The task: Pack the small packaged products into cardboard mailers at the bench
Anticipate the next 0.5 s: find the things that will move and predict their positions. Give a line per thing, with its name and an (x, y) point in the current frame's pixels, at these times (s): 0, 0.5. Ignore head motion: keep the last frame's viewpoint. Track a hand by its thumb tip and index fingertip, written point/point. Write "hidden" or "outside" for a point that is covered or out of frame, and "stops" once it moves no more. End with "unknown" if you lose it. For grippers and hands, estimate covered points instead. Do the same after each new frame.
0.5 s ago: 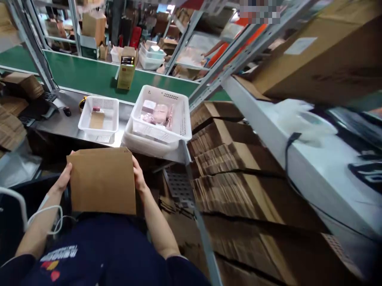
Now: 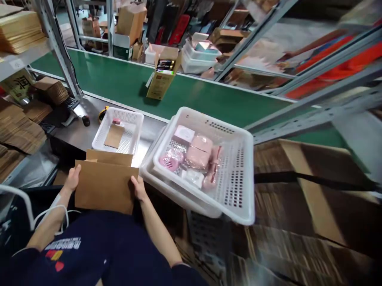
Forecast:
large flat brown cardboard mailer: (105, 184) (102, 167)
left hand: (79, 164)/(87, 165) (85, 145)/(85, 147)
right hand: (131, 176)/(124, 171) (126, 156)/(135, 153)

